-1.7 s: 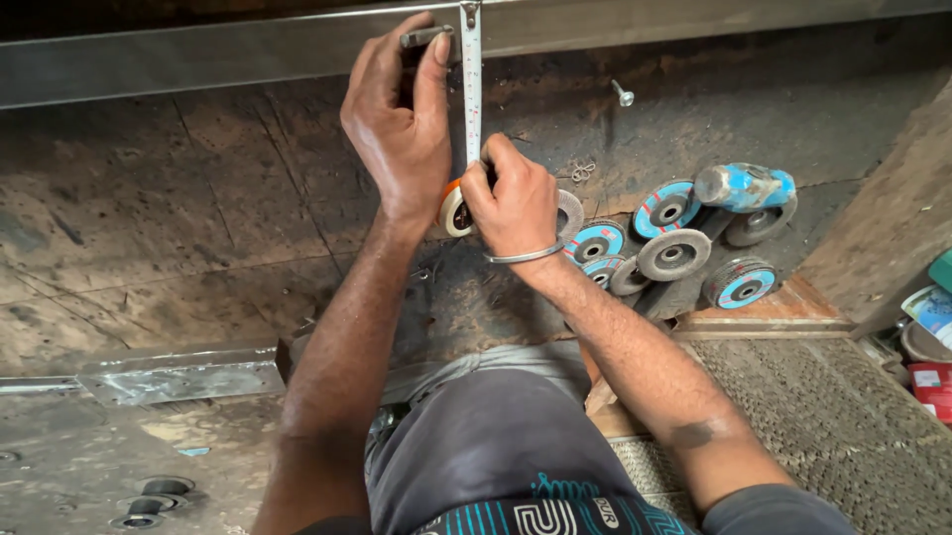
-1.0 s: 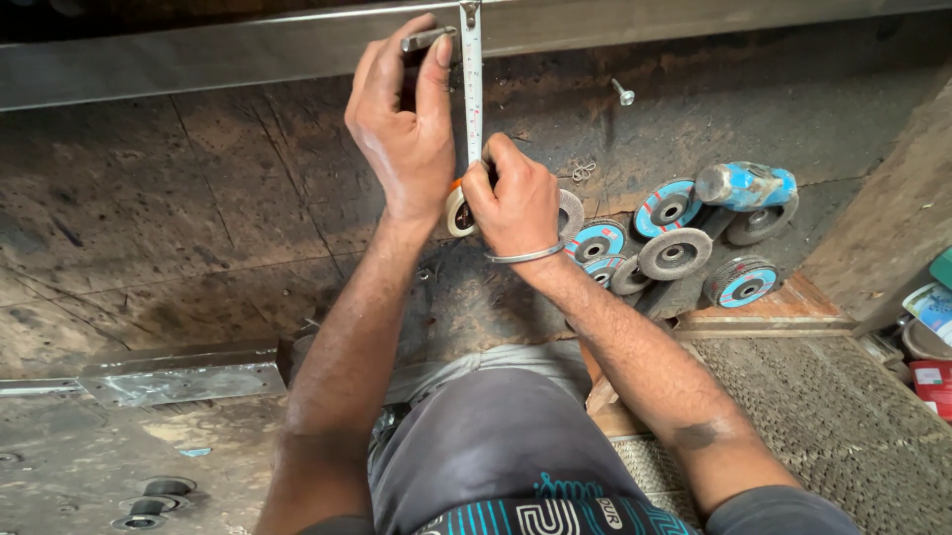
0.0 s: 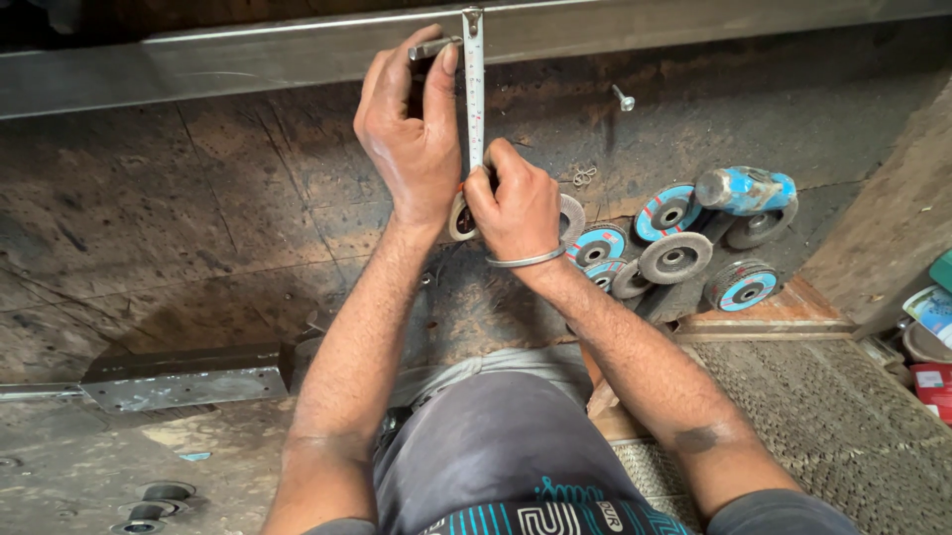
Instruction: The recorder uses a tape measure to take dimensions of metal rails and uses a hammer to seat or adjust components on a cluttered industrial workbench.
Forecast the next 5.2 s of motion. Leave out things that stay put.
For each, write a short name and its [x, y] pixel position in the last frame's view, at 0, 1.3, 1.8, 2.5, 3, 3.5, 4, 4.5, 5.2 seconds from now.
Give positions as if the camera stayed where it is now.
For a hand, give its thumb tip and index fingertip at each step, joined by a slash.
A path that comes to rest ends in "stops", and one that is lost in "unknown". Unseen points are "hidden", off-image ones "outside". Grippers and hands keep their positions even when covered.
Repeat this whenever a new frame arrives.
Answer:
orange and white tape measure: [464, 215] [463, 217] [503, 198] [602, 155] stops
steel center punch: [433, 48] [432, 50] [454, 59] [463, 82] [471, 74] [481, 68] [476, 68] [452, 73] [451, 77]
blue-headed hammer: [744, 190] [744, 190] [744, 190] [744, 190] [744, 190] [769, 166] [756, 226] [538, 71] [636, 36]
grey grinding disc: [675, 257] [675, 257] [675, 257] [698, 255] [709, 254] [687, 204] [682, 211] stops
left hand: [448, 52]/[435, 30] [446, 56]/[434, 34] [459, 68]/[448, 38] [462, 86]/[454, 65] [466, 90]/[455, 66] [472, 88]/[465, 65] [467, 90]/[455, 57] [460, 90]/[446, 60] [447, 97]/[434, 63]
right hand: [479, 166]/[494, 176] [480, 167]/[494, 174] [525, 165]/[529, 169] [672, 241]/[743, 217] [711, 252]/[716, 238] [676, 246]/[684, 238] [692, 305]/[712, 282] [557, 231]/[582, 229] [593, 217]/[607, 213]

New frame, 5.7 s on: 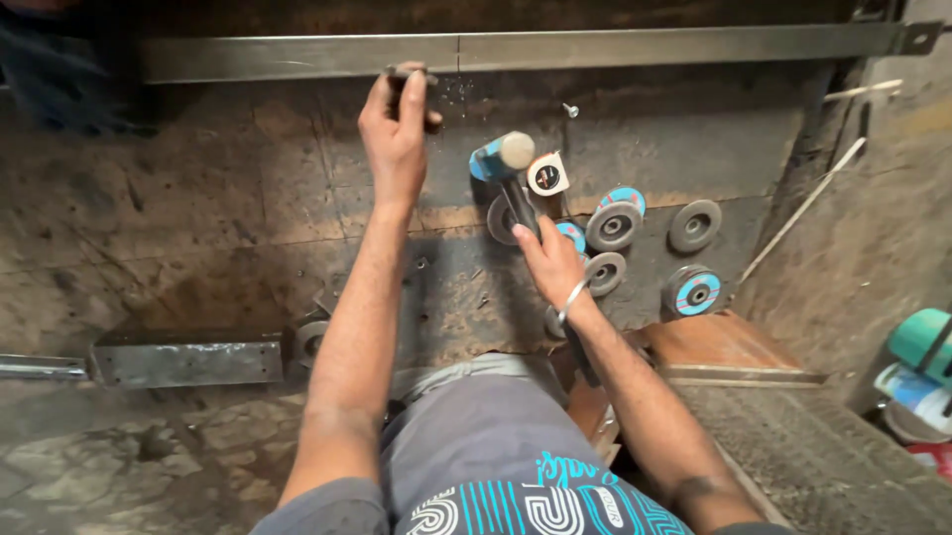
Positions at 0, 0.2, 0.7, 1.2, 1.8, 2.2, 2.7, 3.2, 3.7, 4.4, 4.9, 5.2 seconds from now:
steel center punch: [411, 76] [433, 43] [453, 37] [479, 52] [487, 53] [477, 64] [356, 193] [451, 277] [443, 392] outside [296, 431] [302, 428]
blue-headed hammer: [501, 158] [500, 164] [503, 163] [538, 132] [731, 149] [616, 71] [587, 257] [683, 143] [828, 202] stops
left hand: [416, 79]/[422, 70] [445, 48]/[444, 41] [468, 41]/[462, 38] [479, 60]/[472, 38] [483, 59]/[478, 39] [479, 70]/[472, 57] [378, 189]/[374, 190] [469, 280]/[463, 270] [459, 398]/[451, 388] [307, 530]/outside [310, 425]/[301, 430] [311, 421]/[302, 427]
right hand: [520, 230]/[537, 238] [519, 232]/[539, 234] [522, 230]/[542, 236] [548, 217]/[553, 234] [628, 230]/[614, 227] [604, 183]/[603, 198] [600, 327]/[606, 329] [657, 231]/[677, 211] [685, 467]/[686, 475] outside outside outside

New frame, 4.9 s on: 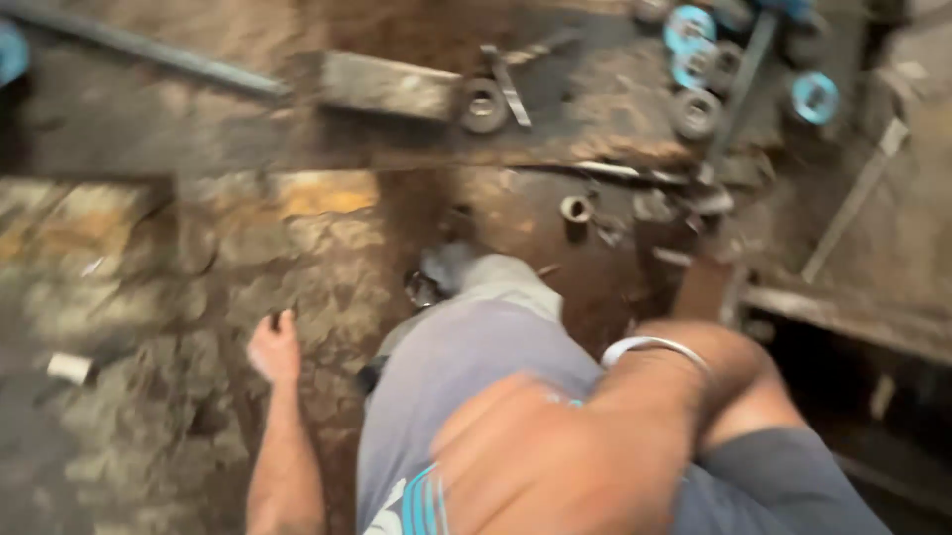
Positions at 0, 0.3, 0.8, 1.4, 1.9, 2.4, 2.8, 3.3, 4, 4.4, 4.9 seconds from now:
orange and white tape measure: outside outside outside outside outside outside outside [472, 43] outside outside outside
steel center punch: [275, 320] [280, 314] [247, 292] [218, 64] outside outside outside outside outside outside outside
left hand: [288, 312]/[281, 322] [289, 304]/[281, 315] [262, 276]/[248, 289] [245, 67]/[233, 80] outside outside outside [445, 3]/[456, 32] outside outside outside
right hand: outside/[555, 507] outside/[543, 486] [568, 366]/[525, 334] [609, 24]/[628, 19] outside outside outside [453, 5]/outside outside outside outside

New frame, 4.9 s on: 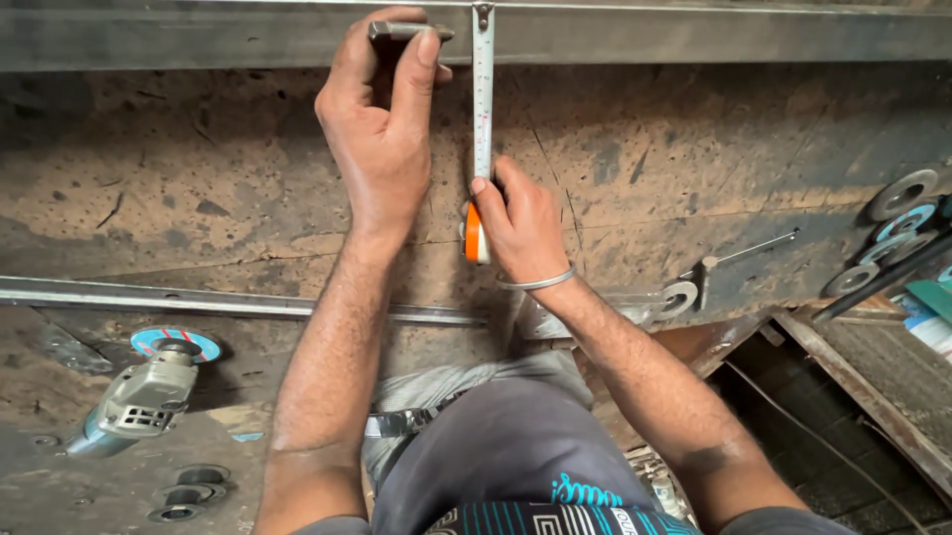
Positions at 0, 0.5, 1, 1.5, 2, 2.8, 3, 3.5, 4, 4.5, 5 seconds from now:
orange and white tape measure: [476, 233] [468, 235] [461, 236] [460, 235] [462, 236] [461, 236] [462, 237] [468, 236] [569, 224] [565, 272] [565, 272]
steel center punch: [409, 31] [427, 34] [430, 33] [433, 29] [431, 32] [435, 30] [435, 31] [455, 36] [486, 43] [534, 51] [511, 71]
left hand: [427, 40]/[418, 17] [449, 42]/[432, 16] [452, 37]/[438, 16] [454, 33]/[437, 11] [451, 38]/[437, 18] [455, 38]/[442, 18] [455, 39]/[442, 18] [465, 45]/[455, 19] [483, 44]/[484, 16] [525, 69]/[541, 56] unknown
right hand: [477, 180]/[489, 189] [473, 179]/[484, 189] [468, 181]/[480, 192] [469, 178]/[478, 190] [470, 179]/[482, 190] [471, 179]/[480, 188] [471, 180]/[480, 189] [479, 181]/[491, 193] [562, 218]/[570, 203] [885, 288]/[923, 309] [911, 237]/[934, 242]

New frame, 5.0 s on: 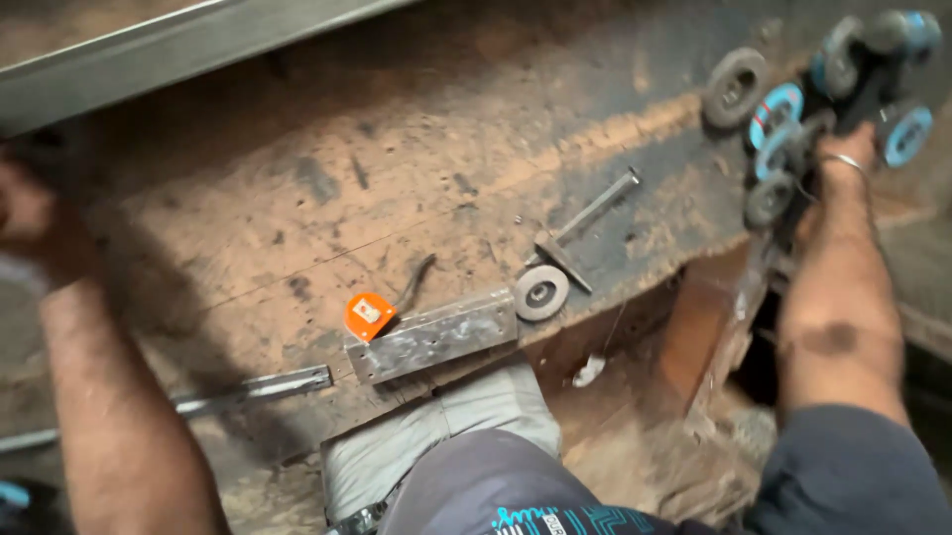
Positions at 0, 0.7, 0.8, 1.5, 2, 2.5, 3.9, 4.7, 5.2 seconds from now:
steel center punch: outside outside outside outside outside outside outside outside [138, 420]
blue-headed hammer: [900, 33] [325, 125] [164, 122] outside [251, 116] [252, 111] [137, 63] [470, 197] [680, 128]
right hand: [818, 129]/[851, 125] [391, 242]/[402, 237] [263, 240]/[286, 230] [80, 207]/[96, 175] [311, 202]/[350, 200] [310, 201]/[351, 191] [194, 196]/[238, 203] [505, 271]/[510, 291] [650, 207]/[654, 218]

